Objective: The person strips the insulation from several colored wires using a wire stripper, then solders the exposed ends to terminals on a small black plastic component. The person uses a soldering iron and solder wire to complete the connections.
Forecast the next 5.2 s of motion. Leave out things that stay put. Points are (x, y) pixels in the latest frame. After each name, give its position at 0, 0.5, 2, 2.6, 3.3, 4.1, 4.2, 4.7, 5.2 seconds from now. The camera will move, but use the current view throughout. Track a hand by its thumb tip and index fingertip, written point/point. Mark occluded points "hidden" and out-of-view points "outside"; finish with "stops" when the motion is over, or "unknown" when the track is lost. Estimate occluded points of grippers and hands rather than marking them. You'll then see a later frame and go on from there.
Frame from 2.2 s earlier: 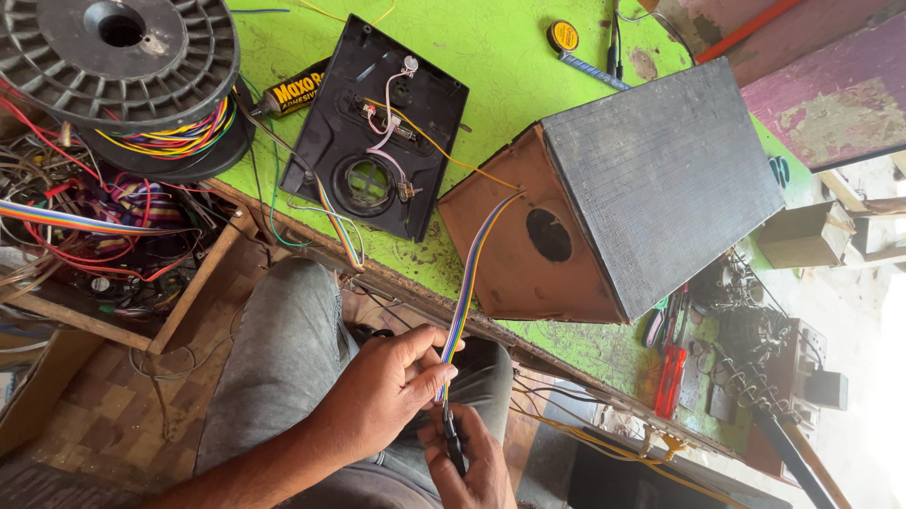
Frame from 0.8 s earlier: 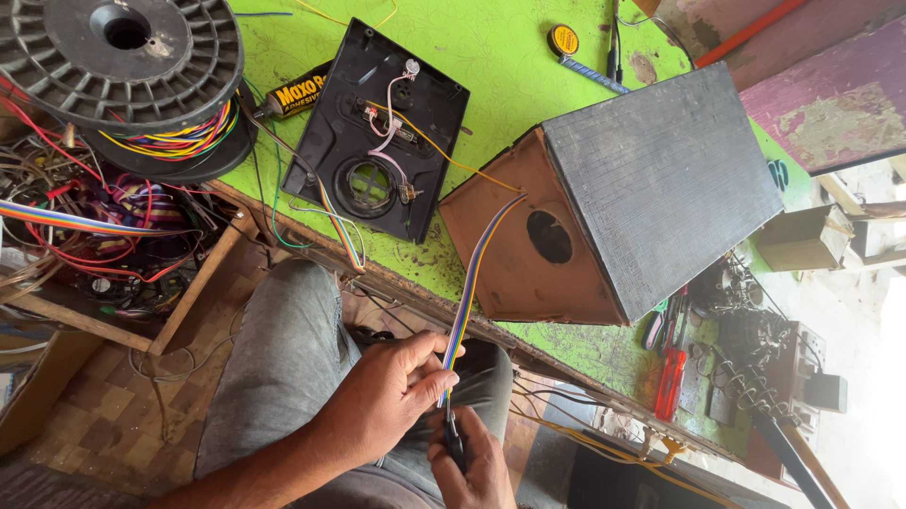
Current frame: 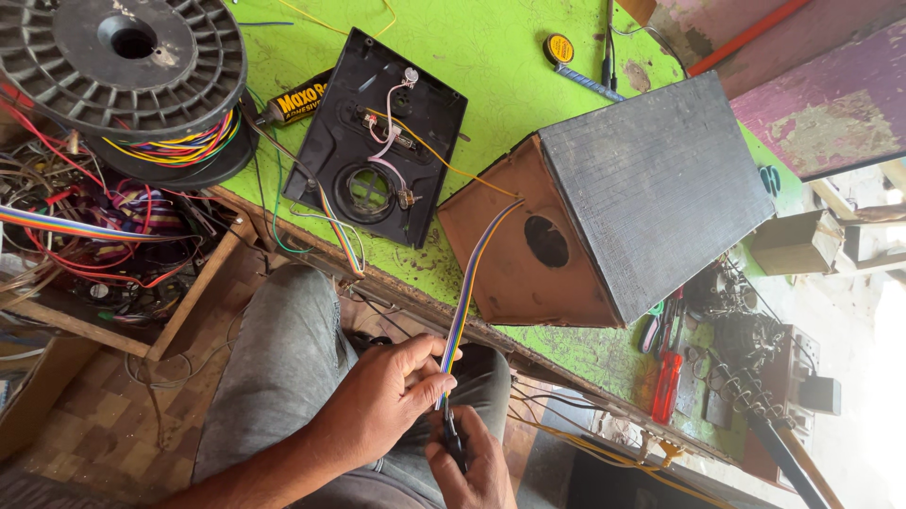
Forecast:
multicolored ribbon cable: (463, 304) (463, 303) (463, 303) (417, 296) (395, 277) (401, 281) (398, 279) (402, 281) (413, 282)
blue-handled wire stripper: (453, 441) (459, 443) (466, 397) (490, 413) (477, 386) (478, 383) (474, 380) (478, 385) (455, 394)
left hand: (453, 383)/(452, 364) (452, 382)/(452, 365) (438, 404)/(459, 349) (442, 371)/(434, 339) (429, 360)/(424, 359) (433, 369)/(443, 343) (432, 363)/(440, 350) (433, 368)/(437, 358) (419, 356)/(416, 359)
right hand: (434, 450)/(434, 421) (442, 447)/(445, 423) (460, 375)/(447, 375) (461, 389)/(469, 384) (443, 367)/(447, 360) (457, 363)/(458, 356) (454, 359)/(454, 353) (450, 367)/(452, 363) (431, 373)/(433, 373)

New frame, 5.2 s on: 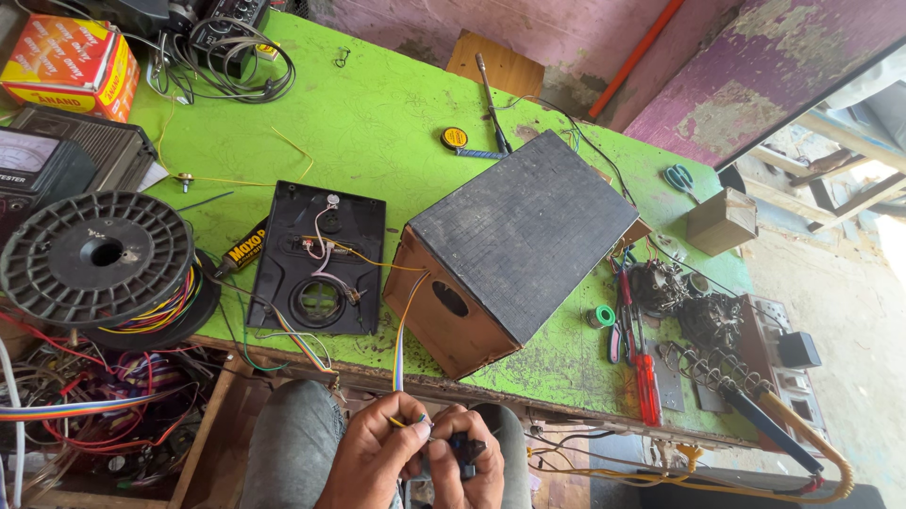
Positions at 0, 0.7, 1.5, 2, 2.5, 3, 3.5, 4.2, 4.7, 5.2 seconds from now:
blue-handled wire stripper: (464, 454) (484, 436) (480, 439) (478, 441) (465, 447) (459, 446) (486, 446) (450, 467) stops
left hand: (423, 428)/(420, 432) (430, 436)/(433, 414) (431, 435)/(431, 421) (430, 436)/(429, 430) (425, 430)/(428, 430) (425, 419)/(435, 421) (441, 427)/(445, 416) (432, 442)/(432, 433) (428, 447)/(433, 442) (429, 451)/(433, 445)
right hand: (436, 440)/(439, 440) (460, 426)/(457, 426) (450, 430)/(450, 424) (446, 431)/(447, 427) (436, 436)/(437, 437) (433, 428)/(434, 432) (460, 433)/(461, 436) (430, 462)/(433, 430) (425, 461)/(422, 425) (425, 463)/(424, 437)

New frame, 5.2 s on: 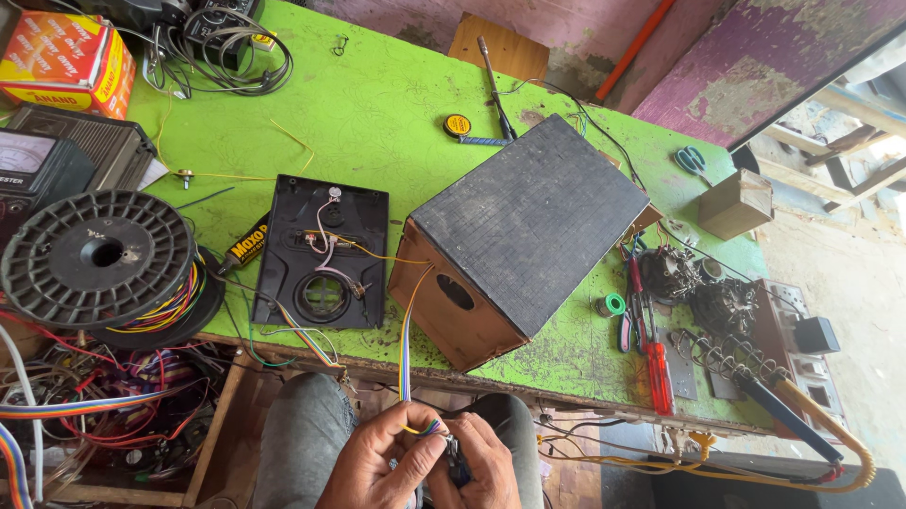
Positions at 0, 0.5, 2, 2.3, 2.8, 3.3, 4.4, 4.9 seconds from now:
blue-handled wire stripper: (456, 461) (454, 463) (453, 462) (453, 462) (454, 465) (453, 464) (488, 441) (444, 456)
left hand: (438, 442)/(442, 436) (438, 443)/(441, 437) (435, 446)/(436, 433) (434, 449)/(434, 434) (436, 447)/(437, 436) (435, 446)/(436, 434) (414, 426)/(418, 415) (428, 437)/(428, 425)
right hand: (435, 453)/(434, 428) (440, 458)/(435, 439) (433, 467)/(435, 441) (436, 468)/(432, 434) (435, 464)/(435, 447) (437, 465)/(436, 449) (470, 450)/(467, 433) (432, 469)/(435, 442)

